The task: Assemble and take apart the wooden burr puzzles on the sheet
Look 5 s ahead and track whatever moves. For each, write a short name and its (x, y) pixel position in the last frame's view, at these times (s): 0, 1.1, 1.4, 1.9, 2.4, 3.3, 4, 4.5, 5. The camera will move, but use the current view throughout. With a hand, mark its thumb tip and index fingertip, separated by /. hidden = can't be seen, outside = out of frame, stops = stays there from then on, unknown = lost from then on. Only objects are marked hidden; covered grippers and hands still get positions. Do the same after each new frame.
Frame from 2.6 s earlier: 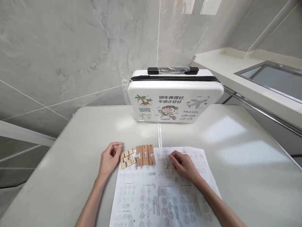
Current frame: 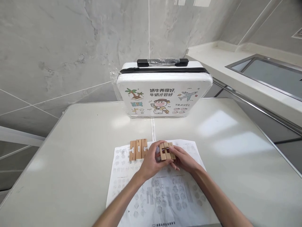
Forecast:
light wooden notched puzzle bar: (162, 152) (159, 155) (161, 161) (158, 153) (160, 156) (159, 157) (159, 165) (157, 155) (155, 150)
light wooden notched puzzle bar: (167, 151) (171, 152) (164, 149) (174, 146) (161, 149) (159, 152) (163, 161) (158, 152) (154, 148)
light wooden notched puzzle bar: (172, 151) (174, 146) (171, 148) (174, 140) hidden hidden (166, 150) (171, 143) (161, 153)
left hand: (174, 161)/(166, 143) (165, 170)/(162, 146) (162, 180)/(168, 153) (165, 166)/(160, 145) (169, 166)/(162, 145) (169, 171)/(160, 147) (159, 185)/(166, 156) (165, 168)/(158, 145) (165, 162)/(155, 142)
right hand: (168, 147)/(165, 155) (169, 145)/(172, 153) (166, 148)/(169, 156) (176, 139)/(171, 147) (171, 148)/(163, 144) (165, 156)/(165, 151) (168, 151)/(165, 152) (177, 141)/(173, 143) (165, 153)/(165, 159)

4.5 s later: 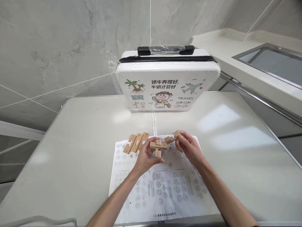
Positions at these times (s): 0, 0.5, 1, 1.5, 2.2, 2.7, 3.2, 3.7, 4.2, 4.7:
light wooden notched puzzle bar: (158, 149) (155, 144) (155, 145) (160, 147) (161, 149) (163, 150) (180, 141) (192, 142) stops
light wooden notched puzzle bar: (159, 146) (155, 142) (154, 142) (158, 144) (160, 146) (160, 149) (179, 140) (191, 141) stops
light wooden notched puzzle bar: (172, 137) (162, 148) (160, 145) (163, 148) (164, 150) (165, 152) (179, 142) (189, 142) stops
brown wooden notched puzzle slat: (130, 144) (130, 144) (130, 144) (130, 144) (130, 144) (130, 144) (128, 145) (131, 146) (134, 148) (133, 154)
brown wooden slotted puzzle slat: (136, 143) (136, 143) (136, 143) (136, 143) (136, 143) (136, 143) (136, 140) (138, 142) (140, 146) (142, 153)
brown wooden notched puzzle slat: (143, 141) (143, 141) (143, 141) (143, 141) (143, 141) (143, 141) (142, 144) (142, 145) (144, 149) (146, 157)
left hand: (166, 162)/(159, 139) (166, 156)/(156, 137) (164, 157)/(155, 136) (169, 158)/(159, 138) (171, 159)/(162, 141) (171, 162)/(165, 140) (155, 154)/(151, 139) (144, 154)/(143, 139) (144, 162)/(149, 148) (134, 160)/(132, 150)
right hand: (179, 135)/(174, 137) (167, 147)/(166, 153) (163, 147)/(162, 153) (165, 146)/(161, 150) (164, 148)/(159, 153) (167, 145)/(172, 156) (185, 139)/(190, 151) (197, 141)/(202, 153) (203, 148)/(205, 152) (149, 165)/(150, 147)

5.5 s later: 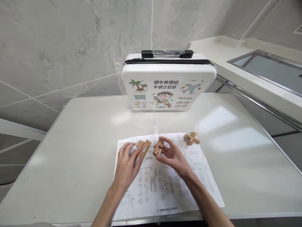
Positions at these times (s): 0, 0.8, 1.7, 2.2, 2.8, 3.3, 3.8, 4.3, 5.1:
brown wooden slotted puzzle slat: (144, 149) (145, 151) (150, 138) (155, 140) (156, 145) (156, 146) (159, 142) stops
brown wooden notched puzzle slat: (158, 148) (159, 145) (156, 141) (153, 140) (153, 142) (152, 142) (157, 138) stops
left hand: (142, 156)/(143, 149) (147, 150)/(147, 149) (148, 146)/(149, 135) (152, 151)/(155, 138) (151, 153)/(155, 146) (152, 153)/(155, 147) (138, 154)/(132, 151) (135, 152)/(135, 156) (140, 154)/(140, 157)
right hand: (157, 156)/(159, 138) (164, 143)/(162, 143) (161, 143)/(155, 147) (161, 145)/(158, 152) (159, 148)/(157, 153) (159, 147)/(157, 153) (162, 144)/(159, 150) stops

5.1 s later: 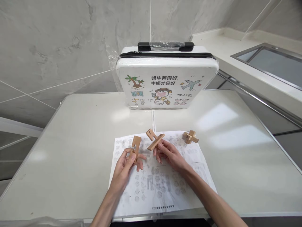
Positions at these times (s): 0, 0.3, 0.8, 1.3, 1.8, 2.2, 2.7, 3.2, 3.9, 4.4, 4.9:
brown wooden notched puzzle slat: (135, 149) (136, 154) (143, 155) (150, 152) (152, 154) (153, 158) (153, 146) (174, 132) (177, 131) stops
brown wooden slotted puzzle slat: (156, 142) (156, 142) (156, 142) (156, 143) (153, 152) (149, 160) (152, 146) (174, 133) (177, 131) stops
brown wooden notched puzzle slat: (153, 138) (153, 138) (152, 139) (153, 140) (151, 147) (150, 153) (152, 147) (173, 131) (177, 130) stops
left hand: (135, 153)/(137, 156) (139, 156)/(140, 154) (136, 150)/(140, 154) (144, 150)/(147, 152) (144, 151)/(146, 156) (145, 153)/(147, 157) (144, 148)/(144, 145) (145, 151)/(144, 152) (141, 145)/(141, 145) (124, 129)/(125, 130) (118, 126)/(119, 128)
right hand: (159, 144)/(155, 150) (158, 144)/(155, 151) (158, 145)/(154, 151) (157, 147)/(156, 153) (154, 159)/(152, 163) (153, 166)/(160, 178) (155, 155)/(155, 164) (172, 133)/(168, 138) (175, 132)/(171, 138) (157, 145)/(159, 149) (157, 146)/(159, 150)

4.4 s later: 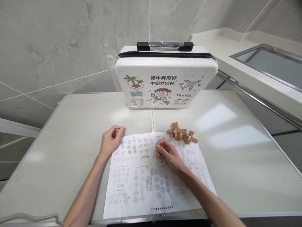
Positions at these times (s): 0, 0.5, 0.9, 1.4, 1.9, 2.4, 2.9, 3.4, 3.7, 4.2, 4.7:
light wooden notched puzzle bar: (190, 137) (190, 137) (190, 137) (190, 137) (190, 137) (190, 137) (190, 137) (190, 137) (190, 137) (188, 137) (177, 153)
light wooden notched puzzle bar: (190, 138) (190, 138) (190, 138) (190, 138) (190, 138) (190, 138) (190, 138) (190, 138) (190, 138) (188, 138) (177, 152)
light wooden notched puzzle bar: (187, 138) (187, 138) (187, 138) (187, 138) (187, 138) (187, 138) (187, 138) (187, 138) (187, 138) (186, 138) (176, 155)
left hand: (123, 130)/(124, 131) (117, 126)/(118, 128) (118, 127)/(118, 128) (118, 127)/(119, 128) (118, 126)/(119, 128) (117, 127)/(118, 128) (118, 126)/(119, 129) (118, 127)/(119, 129) (118, 127)/(119, 130) (118, 127)/(119, 130) (143, 150)/(143, 143)
right hand: (156, 145)/(158, 150) (156, 146)/(158, 151) (153, 153)/(155, 156) (152, 153)/(154, 157) (153, 152)/(155, 156) (151, 153)/(154, 158) (150, 152)/(153, 157) (150, 154)/(152, 158) (170, 153)/(169, 156) (193, 141)/(195, 143) (183, 158)/(183, 159)

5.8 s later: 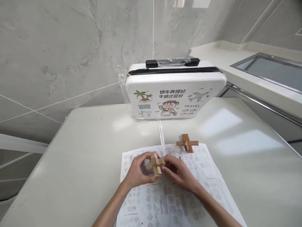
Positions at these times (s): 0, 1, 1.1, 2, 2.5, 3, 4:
light wooden notched puzzle bar: (156, 165) (154, 159) (153, 159) (153, 159) (153, 160) (152, 163) (131, 153)
light wooden notched puzzle bar: (155, 164) (157, 158) (158, 158) (162, 155) (160, 158) (155, 160) (135, 151)
light wooden notched puzzle bar: (155, 164) hidden hidden (145, 155) (147, 159) (148, 165) (127, 155)
left hand: (160, 177)/(159, 157) (156, 166)/(155, 150) (158, 171)/(155, 151) (145, 157)/(141, 163) (150, 170)/(147, 168) (159, 169)/(156, 150) (139, 157)/(135, 140)
right hand: (161, 167)/(160, 168) (165, 161)/(162, 158) (165, 160)/(162, 158) (167, 161)/(168, 161) (164, 163)/(166, 164) (161, 166)/(160, 165) (163, 163)/(161, 167)

